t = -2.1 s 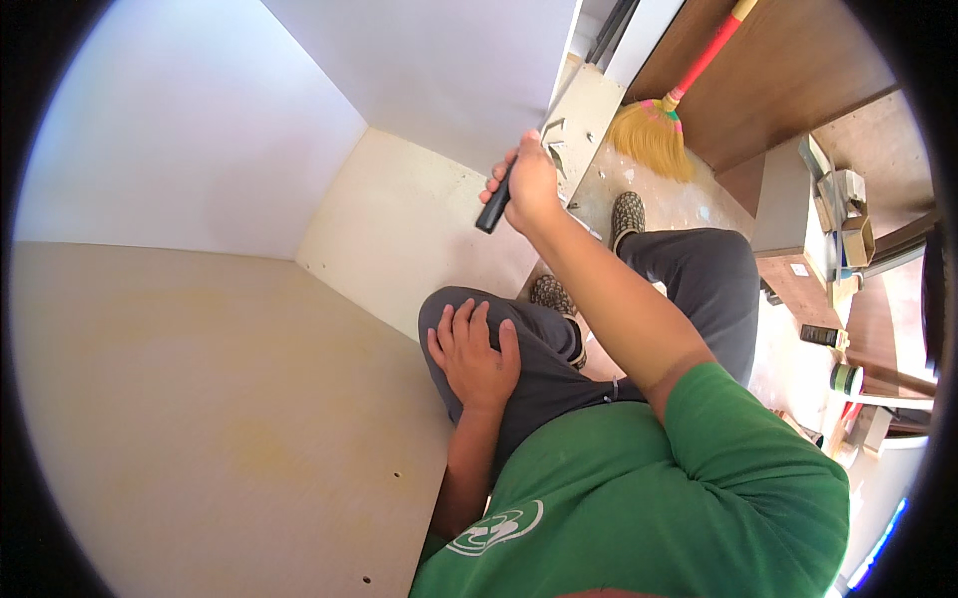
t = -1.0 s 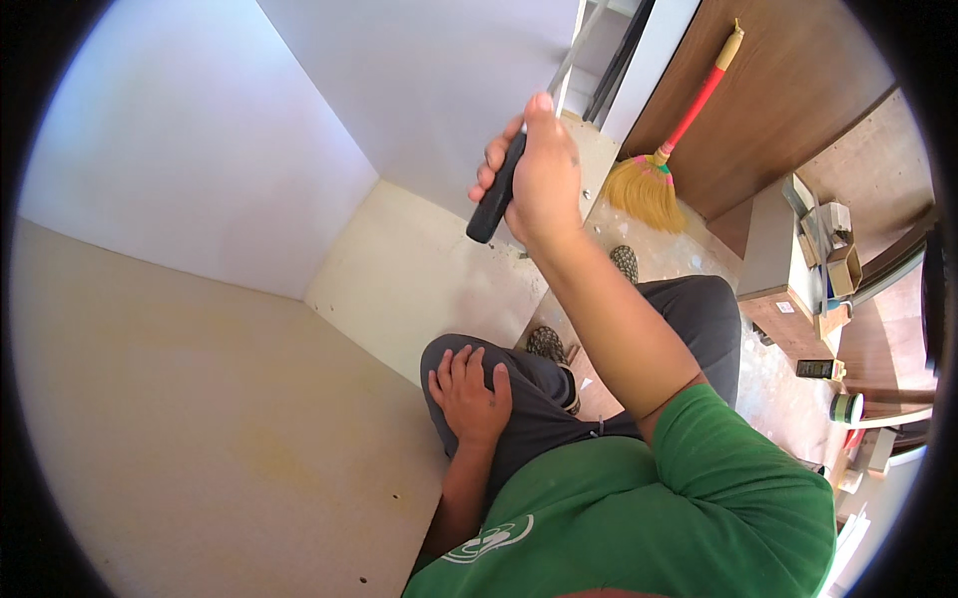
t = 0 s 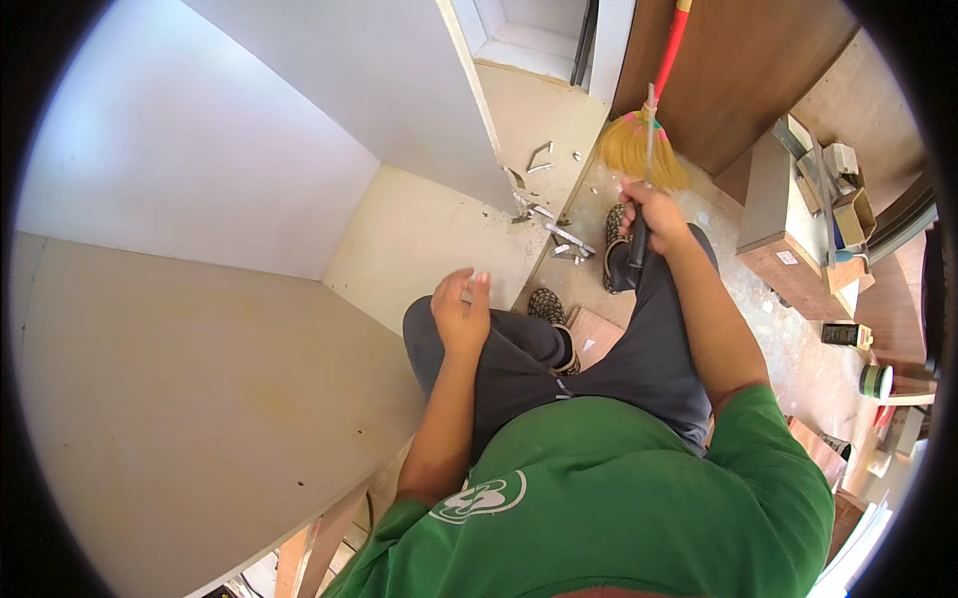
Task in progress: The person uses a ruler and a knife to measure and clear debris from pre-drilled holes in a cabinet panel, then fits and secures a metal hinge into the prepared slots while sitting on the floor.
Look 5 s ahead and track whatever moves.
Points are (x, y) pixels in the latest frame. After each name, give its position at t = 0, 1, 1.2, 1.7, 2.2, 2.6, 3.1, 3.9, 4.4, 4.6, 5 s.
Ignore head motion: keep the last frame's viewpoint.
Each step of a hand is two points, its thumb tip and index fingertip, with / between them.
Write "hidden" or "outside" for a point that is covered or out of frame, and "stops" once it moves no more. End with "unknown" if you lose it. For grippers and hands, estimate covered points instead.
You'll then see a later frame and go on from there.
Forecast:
left hand: (479, 276)/(473, 277) (480, 133)/(453, 152) (464, 103)/(439, 131) outside/(385, 33) outside unknown

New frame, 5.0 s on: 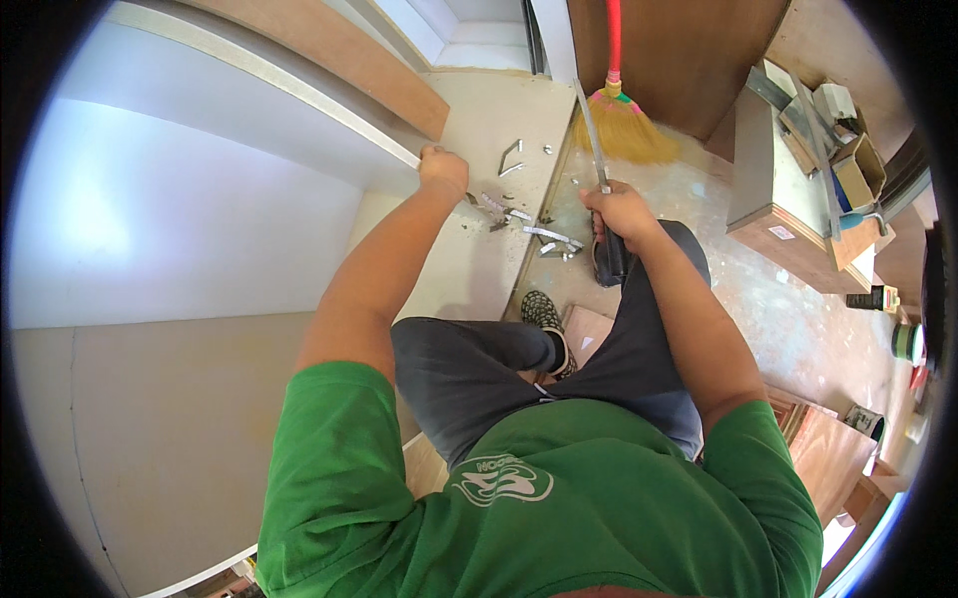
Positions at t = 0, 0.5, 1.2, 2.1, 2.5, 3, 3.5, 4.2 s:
metal file with black handle: (603, 182) (607, 181) (599, 181) (451, 226) (428, 236) (458, 221) (443, 231) (453, 236)
left hand: (450, 176)/(447, 175) (452, 175)/(450, 171) (549, 254)/(555, 236) (458, 238)/(452, 256) (440, 249)/(434, 264) (458, 232)/(455, 242) (441, 242)/(436, 254) (451, 249)/(448, 260)
right hand: (579, 192)/(590, 203) (584, 191)/(593, 201) (582, 181)/(585, 197) (456, 128)/(458, 147) (439, 125)/(444, 148) (468, 116)/(464, 132) (459, 122)/(458, 133) (460, 132)/(459, 139)

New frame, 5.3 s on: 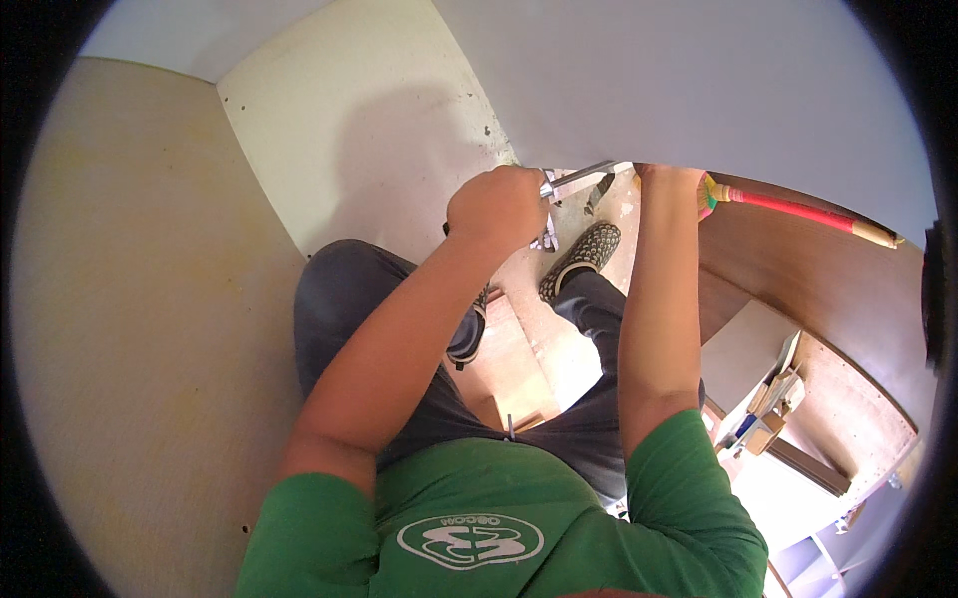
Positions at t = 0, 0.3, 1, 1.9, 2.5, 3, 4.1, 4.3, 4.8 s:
metal file with black handle: (558, 182) (572, 167) (536, 201) (548, 180) (533, 185) (556, 173) (506, 191) (507, 192) (538, 180)
left hand: (539, 200)/(528, 198) (558, 189)/(545, 182) (516, 227)/(505, 211) (520, 204)/(515, 190) (504, 210)/(498, 197) (539, 190)/(532, 180) (478, 217)/(476, 205) (478, 217)/(475, 206) (513, 200)/(510, 190)
right hand: (706, 101)/(684, 74) (707, 95)/(690, 76) (702, 106)/(686, 83) (697, 104)/(674, 77) (677, 105)/(655, 76) (687, 83)/(668, 58) (633, 145)/(622, 139) (634, 146)/(623, 139) (656, 123)/(654, 115)

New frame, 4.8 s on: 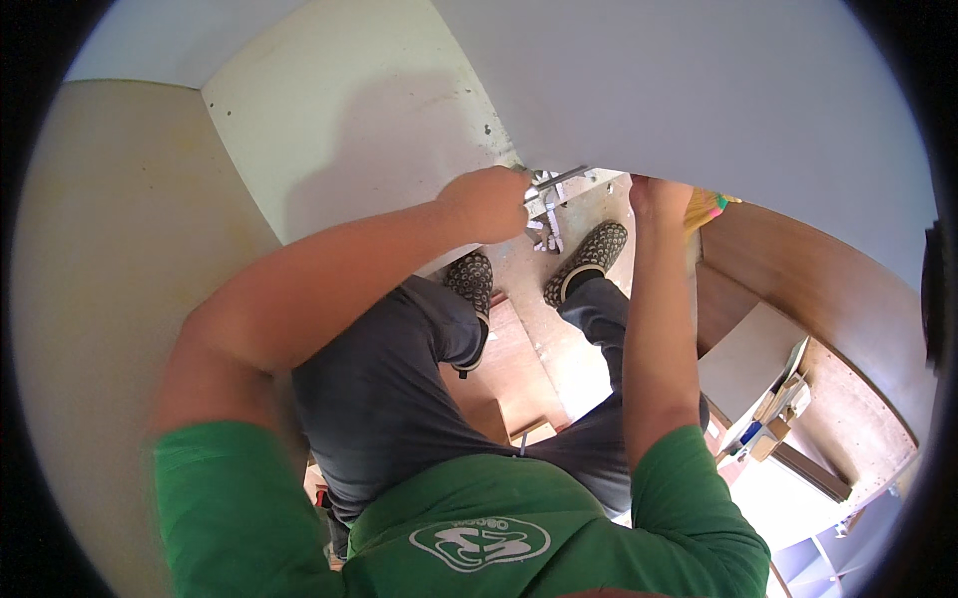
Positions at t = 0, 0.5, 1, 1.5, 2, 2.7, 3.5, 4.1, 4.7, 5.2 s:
metal file with black handle: (542, 185) (510, 190) (510, 194) (544, 178) (571, 224) (580, 233) (527, 182) (537, 172) (550, 171) (562, 196)
left hand: (516, 209)/(512, 196) (480, 215)/(475, 201) (484, 216)/(481, 202) (523, 202)/(515, 190) (545, 264)/(534, 251) (523, 309)/(516, 270) (402, 371)/(382, 337) (409, 374)/(394, 341) unknown
right hand: (670, 124)/(667, 115) (647, 148)/(636, 149) (641, 134)/(635, 131) (653, 109)/(656, 101) (602, 221)/(577, 224) (579, 227)/(566, 218) (544, 167)/(505, 177) (557, 164)/(517, 168) (562, 163)/(525, 170) (587, 177)/(544, 193)

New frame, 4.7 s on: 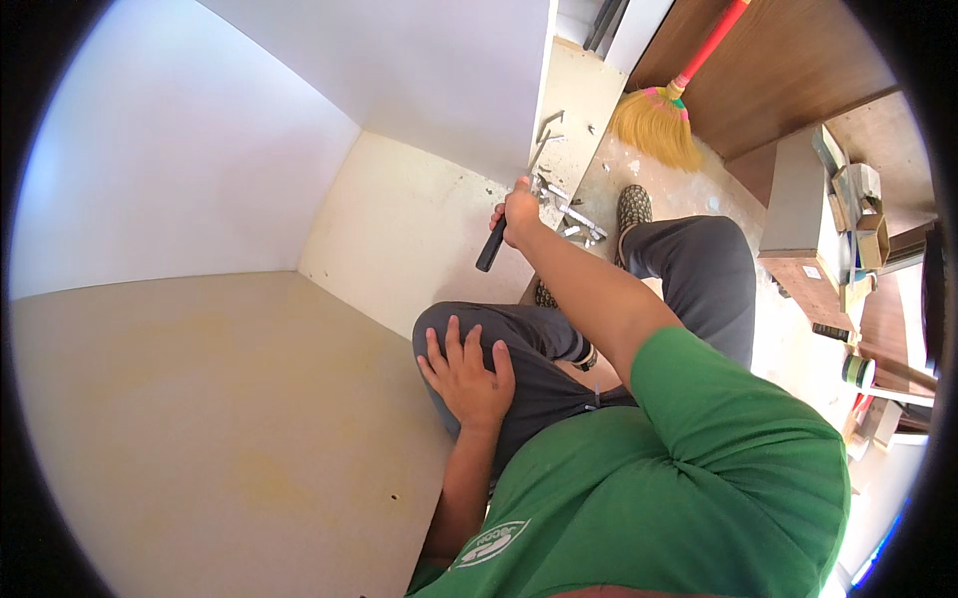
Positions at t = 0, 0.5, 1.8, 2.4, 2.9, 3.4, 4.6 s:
metal file with black handle: (522, 187) (525, 193) (686, 182) (695, 175) (690, 176) (678, 172) (781, 165)
right hand: (526, 177)/(507, 198) (530, 172)/(513, 199) (661, 170)/(665, 182) (672, 165)/(673, 181) (668, 163)/(664, 174) (658, 162)/(654, 173) (762, 142)/(754, 154)

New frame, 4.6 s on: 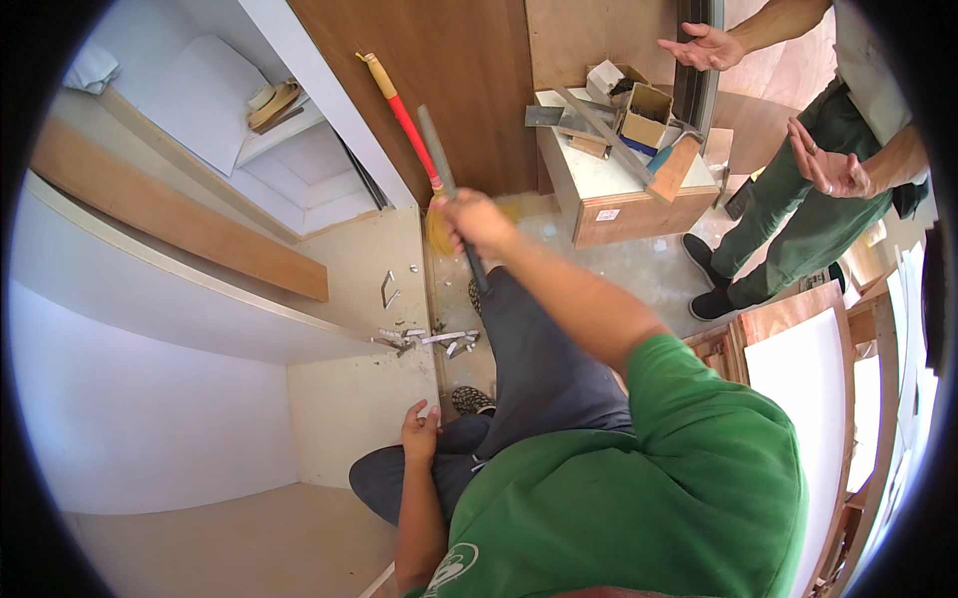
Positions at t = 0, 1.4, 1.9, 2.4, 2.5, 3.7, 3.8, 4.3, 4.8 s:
metal file with black handle: (454, 202) (608, 182) stops
flat steel ruler: (608, 133) (589, 119) (595, 120) (480, 233) (466, 258) (449, 296) (440, 301) stops
left hand: (436, 410)/(427, 403) (441, 409)/(442, 419) (435, 410)/(433, 400) (362, 458)/(350, 461) (390, 460)/(367, 461) outside outside (252, 576)/outside outside
right hand: (438, 200)/(443, 212) (631, 158)/(634, 148) (613, 138)/(613, 130) (476, 253)/(478, 269) (456, 271)/(466, 287) (443, 292)/(441, 311) (436, 299)/(433, 317) stops

